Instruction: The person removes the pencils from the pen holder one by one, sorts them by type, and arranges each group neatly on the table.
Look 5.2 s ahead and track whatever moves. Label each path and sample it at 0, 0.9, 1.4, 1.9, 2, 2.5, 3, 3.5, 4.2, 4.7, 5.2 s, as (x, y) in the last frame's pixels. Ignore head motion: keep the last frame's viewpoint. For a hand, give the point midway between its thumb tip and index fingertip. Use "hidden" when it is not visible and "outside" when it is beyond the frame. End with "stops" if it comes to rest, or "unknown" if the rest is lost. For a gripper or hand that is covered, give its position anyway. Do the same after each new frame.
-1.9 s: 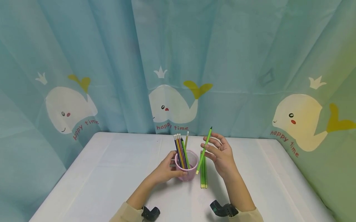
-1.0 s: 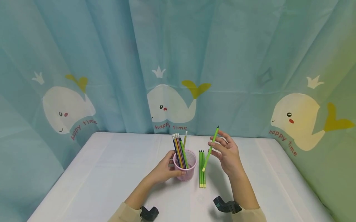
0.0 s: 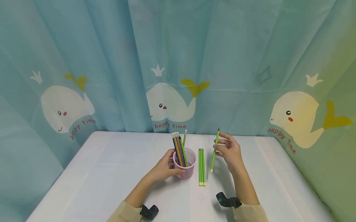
green pencil: (215, 150) (214, 155) (213, 157) (212, 160) (212, 161) (210, 163) (206, 167) stops
right hand: (217, 139) (215, 144) (212, 147) (212, 149) (212, 150) (210, 154) (210, 157) (206, 151) (183, 154) stops

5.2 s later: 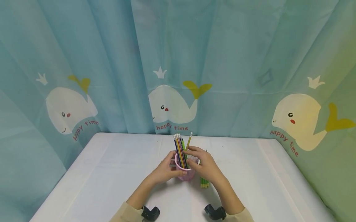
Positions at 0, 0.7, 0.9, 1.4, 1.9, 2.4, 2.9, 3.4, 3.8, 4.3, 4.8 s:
green pencil: (186, 155) (187, 154) (190, 154) (194, 153) (197, 151) (201, 148) (205, 147) (209, 145) (214, 145) (217, 145) (219, 147)
right hand: (185, 157) (185, 156) (187, 155) (194, 151) (198, 147) (202, 143) (207, 141) (214, 140) (219, 137) (222, 138) (222, 139)

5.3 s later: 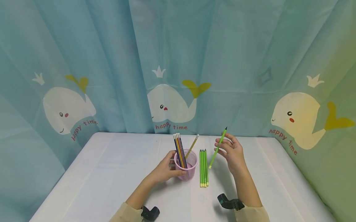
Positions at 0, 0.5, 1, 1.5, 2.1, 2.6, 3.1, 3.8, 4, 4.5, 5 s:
green pencil: (218, 147) (218, 151) (215, 157) (213, 163) (211, 166) stops
left hand: (183, 163) (183, 163) (183, 162) (183, 163) (183, 163) (183, 163) (182, 162) (176, 152) (176, 150) (178, 151) (174, 148)
right hand: (221, 138) (220, 142) (216, 147) (212, 154) (211, 157) (211, 155) (195, 157) (189, 163) stops

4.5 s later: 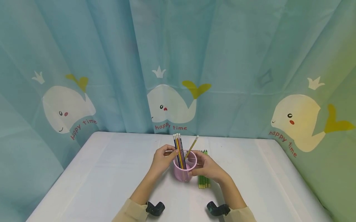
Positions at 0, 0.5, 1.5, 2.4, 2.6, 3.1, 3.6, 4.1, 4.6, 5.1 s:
dark blue striped pencil: (177, 153) (175, 151) (162, 141) (151, 142) (149, 144) (148, 147) (144, 151) (139, 155) (137, 160) (136, 162)
left hand: (177, 151) (174, 148) (160, 137) (151, 135) (150, 137) (149, 141) (145, 143) (141, 145) (140, 150) (140, 154)

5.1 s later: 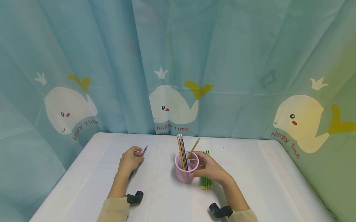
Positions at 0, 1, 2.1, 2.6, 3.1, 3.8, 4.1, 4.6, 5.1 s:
yellow pencil: (181, 154) (181, 154) (181, 154) (180, 154) (178, 154) (174, 150) (170, 147) (166, 144) (159, 142)
left hand: (142, 155) (147, 148) (180, 154) (183, 157) (180, 155) (173, 149) (169, 146) (165, 144) (161, 141)

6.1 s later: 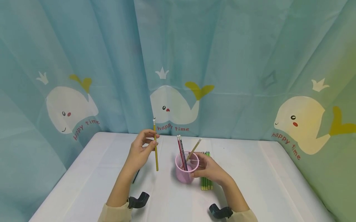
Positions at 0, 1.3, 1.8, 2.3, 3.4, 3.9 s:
yellow pencil: (156, 146) (152, 156) (151, 161) (148, 163) (145, 168) (146, 168)
left hand: (156, 138) (154, 144) (155, 149) (153, 152) (150, 158) (152, 155)

